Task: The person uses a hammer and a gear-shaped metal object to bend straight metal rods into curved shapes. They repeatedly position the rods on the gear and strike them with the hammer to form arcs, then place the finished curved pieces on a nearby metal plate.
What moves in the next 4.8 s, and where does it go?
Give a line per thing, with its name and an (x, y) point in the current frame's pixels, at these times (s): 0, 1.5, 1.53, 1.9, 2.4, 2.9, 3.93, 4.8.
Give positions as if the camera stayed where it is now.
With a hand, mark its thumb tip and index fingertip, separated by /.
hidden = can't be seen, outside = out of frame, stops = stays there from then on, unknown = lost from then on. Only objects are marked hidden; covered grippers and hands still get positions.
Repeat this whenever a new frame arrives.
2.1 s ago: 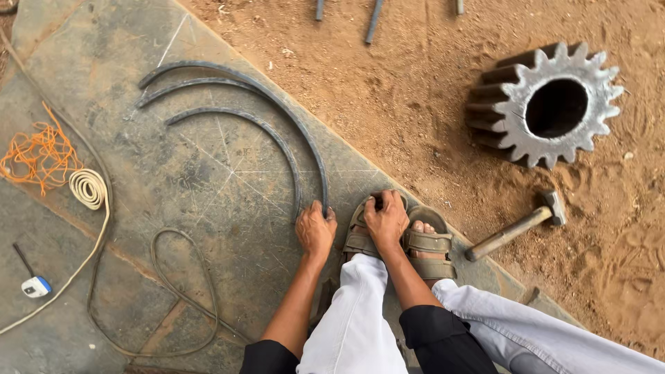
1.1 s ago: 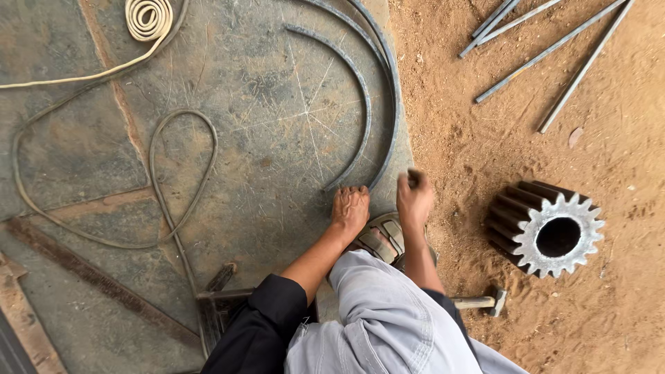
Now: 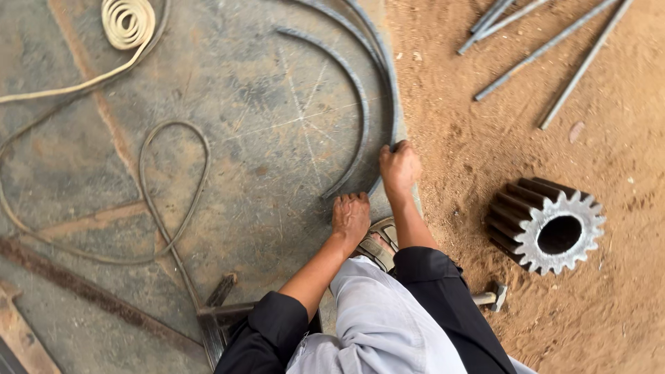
large curved metal rod: (387, 59) (373, 63) (374, 63) (375, 65) (391, 96) outside (539, 229) (567, 249)
wooden-handled hammer: (486, 299) (486, 299) (486, 299) (486, 299) (486, 299) (486, 299) (486, 299) (496, 324)
left hand: (360, 210)/(359, 200) (352, 214)/(349, 201) (353, 214)/(349, 200) (352, 214)/(348, 201) (387, 214)/(372, 200) (465, 81)/(438, 43) (547, 140)/(503, 156) (526, 158)/(489, 171)
right hand: (388, 147)/(394, 151) (377, 136)/(388, 134) (378, 136)/(388, 136) (380, 136)/(387, 138) (396, 130)/(404, 129) outside (520, 242)/(532, 240) (460, 314)/(446, 316)

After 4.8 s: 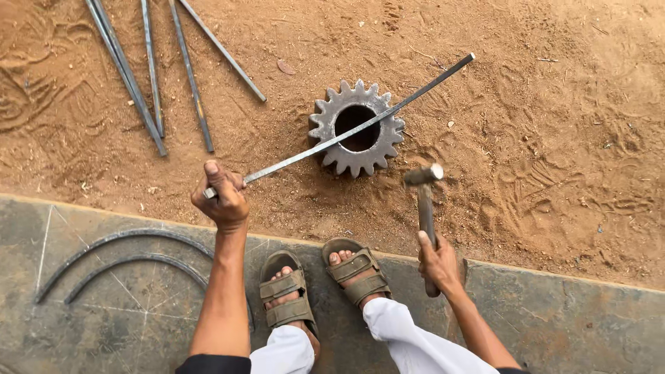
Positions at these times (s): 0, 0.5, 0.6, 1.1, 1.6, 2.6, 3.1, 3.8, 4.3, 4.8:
large curved metal rod: (347, 135) (347, 133) (344, 133) (364, 123) (370, 115) (386, 98) (385, 95) (389, 95) (365, 129) (350, 143)
wooden-handled hammer: (426, 213) (426, 148) (393, 147) (604, 207) (484, 127) (592, 166) (518, 118) (448, 149) (584, 171) (464, 132)
left hand: (210, 167)/(233, 185) (216, 161)/(242, 178) (218, 162)/(243, 176) (251, 174)/(271, 187) (264, 174)/(283, 189) (294, 173)/(310, 185) (314, 172)/(326, 175) (317, 164)/(329, 172) (257, 172)/(270, 188) (238, 154)/(247, 175)
right hand: (420, 231)/(423, 240) (394, 164)/(396, 160) (387, 176)/(395, 175) (507, 198)/(516, 166) (450, 187)/(449, 189) (510, 162)/(516, 147) (468, 189)/(470, 189) (422, 206)/(430, 209) (438, 169)/(452, 166) (421, 191)/(428, 188)

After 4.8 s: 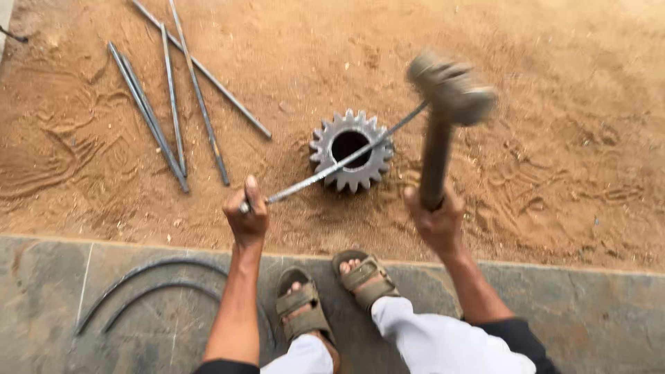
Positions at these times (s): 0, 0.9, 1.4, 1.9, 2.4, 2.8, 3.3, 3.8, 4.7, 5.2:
large curved metal rod: (345, 162) (299, 175) (297, 179) (293, 179) (292, 170) (280, 164) (210, 185) (182, 264) (193, 257) (201, 259)
wooden-handled hammer: (439, 140) (442, 139) (401, 138) (393, 168) (410, 230) stops
left hand: (251, 180)/(259, 199) (222, 144)/(229, 172) (224, 129)/(227, 163) (233, 122)/(233, 154) (218, 197)/(214, 208) (229, 258)/(218, 247) (101, 304)/(104, 293) (49, 289)/(57, 288) (103, 295)/(111, 300) (151, 271)/(141, 266)
right hand: (411, 196)/(417, 192) (389, 179)/(393, 186) (396, 195)/(403, 189) (393, 224)/(400, 211) (426, 176)/(429, 148) (360, 160)/(352, 132) (302, 183)/(305, 171) (255, 315)/(262, 301) (264, 291)/(270, 279) (275, 305)/(281, 291)

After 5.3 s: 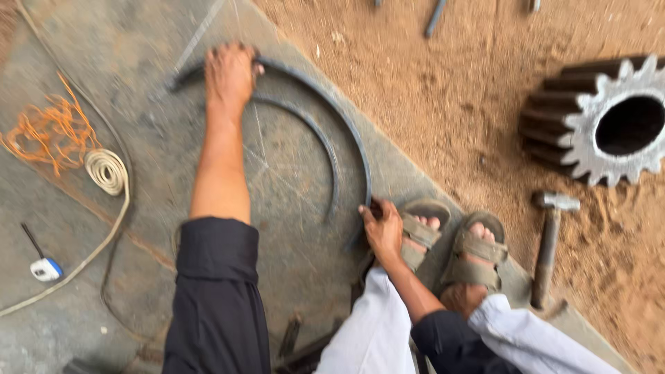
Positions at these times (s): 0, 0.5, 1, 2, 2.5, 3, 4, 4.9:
large curved metal rod: (326, 96) (323, 102) (317, 108) (326, 101) stops
left hand: (264, 65)/(257, 50) (245, 64)/(238, 55) (237, 67)/(232, 63) (246, 60)/(238, 47) unknown
right hand: (364, 206)/(376, 197) (349, 205)/(366, 188) (352, 186)/(364, 175) (367, 190)/(372, 176) (368, 196)/(372, 183) (367, 201)/(371, 191) stops

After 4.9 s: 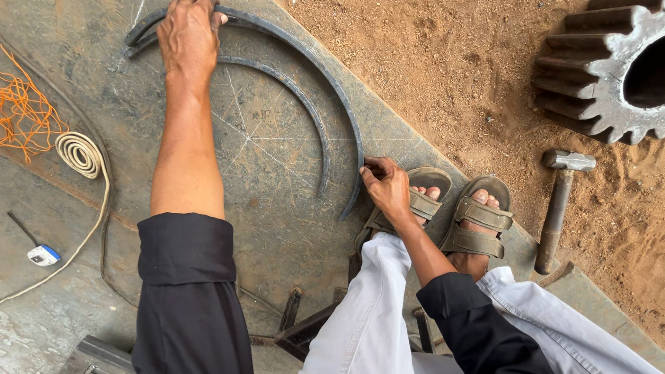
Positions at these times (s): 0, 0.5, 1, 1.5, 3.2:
large curved metal rod: (312, 57) (311, 51) (314, 42) (314, 43) (299, 36)
left hand: (223, 9)/outside (234, 15)/(226, 6) (353, 161)/(346, 154) (360, 194)/(352, 201) outside
right hand: (363, 168)/(366, 159) (366, 166)/(371, 157) (368, 159)/(370, 149) (360, 143)/(367, 131) (353, 115)/(364, 112)

